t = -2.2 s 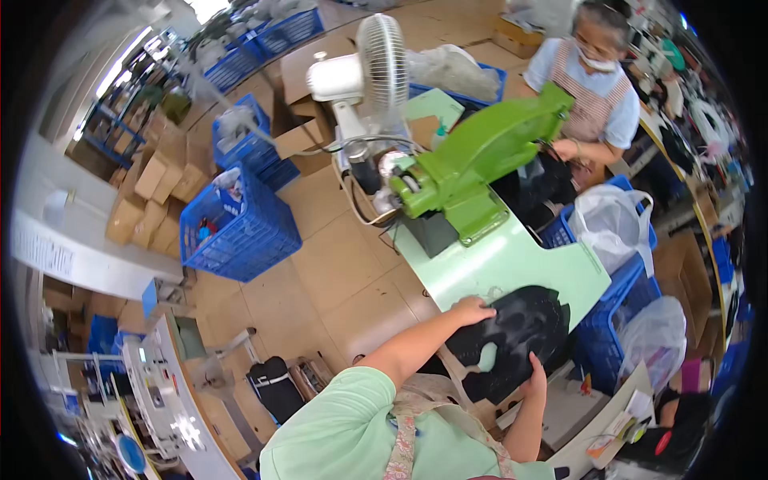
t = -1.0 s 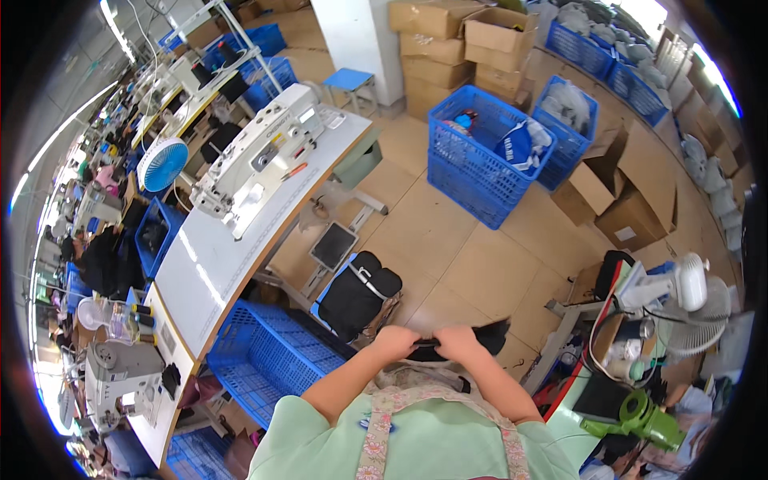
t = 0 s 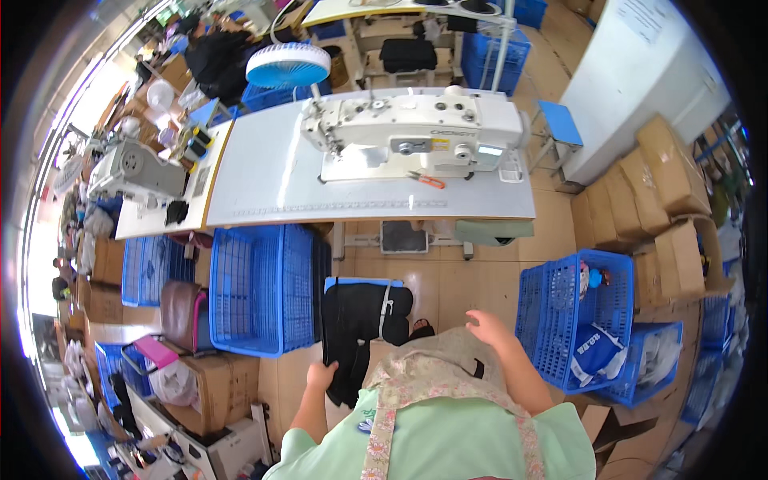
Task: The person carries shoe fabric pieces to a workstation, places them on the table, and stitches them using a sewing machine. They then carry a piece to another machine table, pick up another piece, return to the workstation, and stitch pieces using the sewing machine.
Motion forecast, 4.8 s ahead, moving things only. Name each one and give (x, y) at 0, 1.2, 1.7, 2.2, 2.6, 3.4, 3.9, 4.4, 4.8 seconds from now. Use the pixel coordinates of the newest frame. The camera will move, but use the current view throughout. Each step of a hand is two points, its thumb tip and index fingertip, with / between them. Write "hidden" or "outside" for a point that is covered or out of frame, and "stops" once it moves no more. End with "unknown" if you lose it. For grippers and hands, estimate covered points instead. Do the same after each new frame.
stack of black shoe fabric pieces: (348, 336) (231, 190) (271, 178) (268, 177) (266, 180) (263, 177) stops
left hand: (338, 362)/(330, 362) (237, 214)/(238, 216) (259, 195)/(263, 199) (248, 203)/(257, 196) (249, 197)/(256, 187) (254, 209)/(255, 190) (255, 211)/(254, 190) (252, 200)/(242, 193) (271, 200)/(270, 194)
right hand: (467, 326)/(467, 313) (419, 217)/(412, 196) (414, 213)/(417, 194) (421, 211)/(424, 193) (420, 202)/(423, 188) (418, 204)/(420, 190) (419, 205)/(421, 191) (415, 205)/(417, 191) (411, 203)/(413, 191)

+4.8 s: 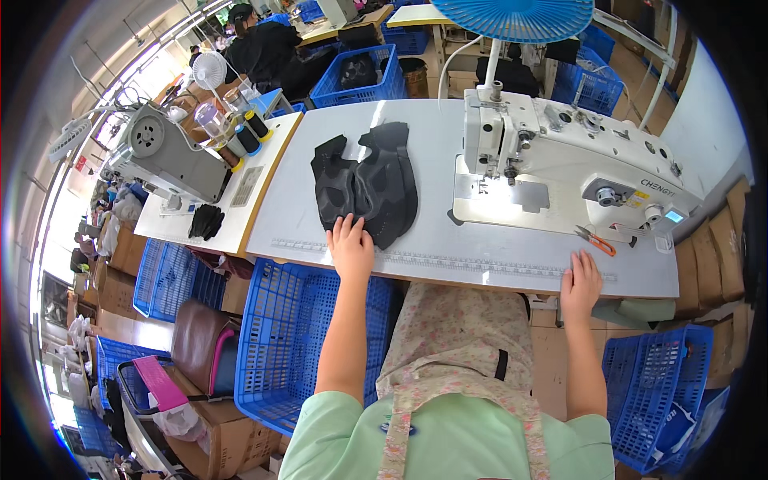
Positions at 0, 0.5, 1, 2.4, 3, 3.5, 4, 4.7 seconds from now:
black shoe upper fabric piece: hidden hidden hidden hidden (355, 184) (389, 90) hidden hidden
left hand: (364, 232)/(362, 223) (403, 332)/(400, 321) (406, 289)/(412, 301) (352, 230)/(345, 223) (338, 221)/(324, 218) (394, 124)/(389, 117) (472, 147)/(478, 148) (469, 164)/(466, 149)
right hand: (570, 272)/(576, 255) (529, 353)/(534, 340) (520, 359)/(512, 363) (584, 254)/(589, 242) (586, 252)/(596, 239) (584, 255)/(591, 242) (521, 161)/(517, 167) (500, 166)/(506, 167)

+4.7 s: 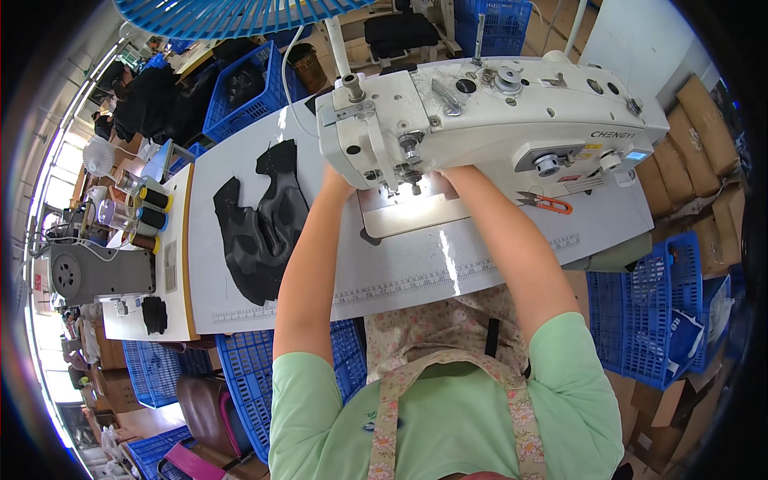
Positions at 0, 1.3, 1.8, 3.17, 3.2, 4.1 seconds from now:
black shoe upper fabric piece: hidden (393, 202) (391, 200) (384, 198) (383, 198) (303, 94)
left hand: (371, 158)/(363, 141) (382, 204)/(373, 189) (380, 198)/(373, 183) (378, 195)/(369, 183) (377, 194)/(368, 182) (376, 193)/(368, 174)
right hand: (404, 152)/(413, 148) (413, 197)/(426, 193) (412, 193)/(425, 188) (415, 194)/(424, 191) (416, 195)/(424, 191) (415, 181)/(412, 167)

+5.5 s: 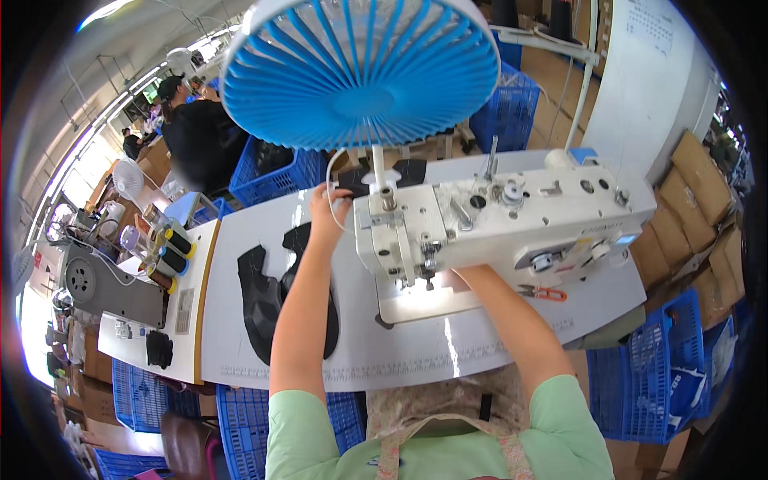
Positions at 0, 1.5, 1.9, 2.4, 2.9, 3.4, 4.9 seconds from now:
black shoe upper fabric piece: (378, 178) (405, 300) (404, 288) (404, 291) (403, 289) stops
left hand: (348, 202)/(345, 192) (379, 319)/(403, 308) (392, 316)/(401, 299) (395, 317)/(402, 299) (397, 308)/(401, 291) (398, 307)/(402, 290) (400, 302)/(404, 294)
right hand: (430, 232)/(435, 227) (450, 303)/(436, 293) (441, 303)/(434, 290) (438, 312)/(431, 300) (435, 302)/(431, 293) (435, 300)/(433, 295) (438, 300)/(424, 291)

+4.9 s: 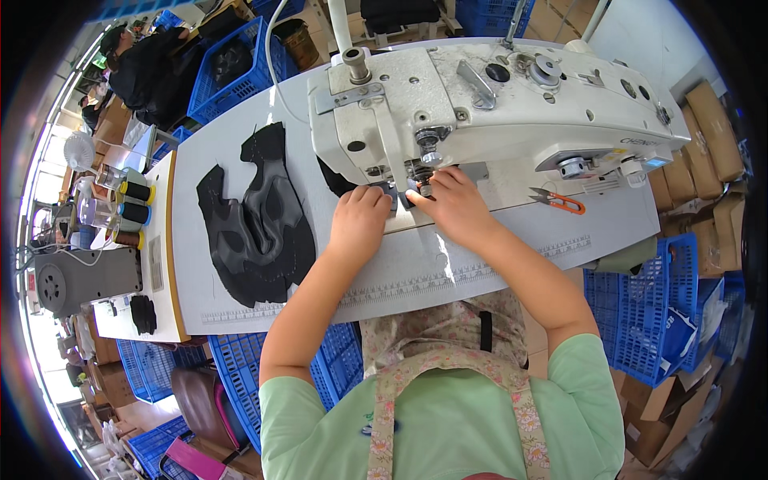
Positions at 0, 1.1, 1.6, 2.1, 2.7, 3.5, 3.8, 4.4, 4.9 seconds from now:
black shoe upper fabric piece: (384, 188) (374, 45) (372, 45) (376, 44) (325, 64) (174, 322) (182, 332) (172, 276) (172, 276)
left hand: (383, 211)/(388, 201) (378, 189)/(371, 191) (374, 189)/(370, 191) (373, 188)/(371, 186) (311, 152)/(311, 151) (193, 367)/(192, 357) (197, 371)/(194, 361) (204, 271)/(199, 271) (263, 271)/(239, 278)
right hand: (429, 205)/(411, 196) (428, 195)/(422, 193) (429, 196)/(423, 192) (428, 196)/(423, 193) (426, 189)/(427, 179) (433, 182)/(422, 169) (440, 180)/(424, 166) (433, 185)/(433, 176) (430, 188)/(432, 183)

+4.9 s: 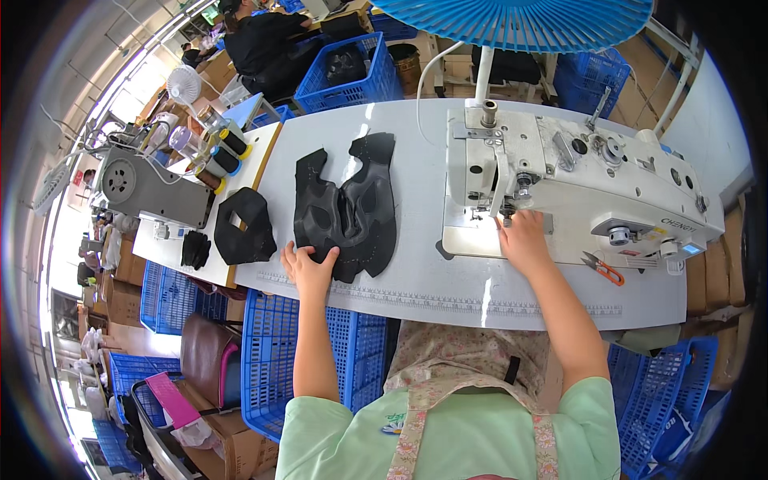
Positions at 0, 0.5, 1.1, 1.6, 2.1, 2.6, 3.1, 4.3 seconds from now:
black shoe upper fabric piece: hidden hidden hidden hidden hidden hidden (344, 213) (485, 103)
left hand: (335, 254)/(309, 252) (356, 218)/(347, 216) (368, 332)/(370, 328) (404, 292)/(407, 294) (384, 322)/(385, 325) (330, 254)/(315, 256) (342, 250)/(318, 251) (453, 173)/(450, 158)
right hand: (502, 231)/(505, 227) (502, 232)/(506, 230) (504, 226)/(507, 224) (513, 223)/(505, 206) (511, 225)/(501, 208) (504, 229)/(508, 226) (503, 231)/(508, 227) (503, 215)/(506, 216)

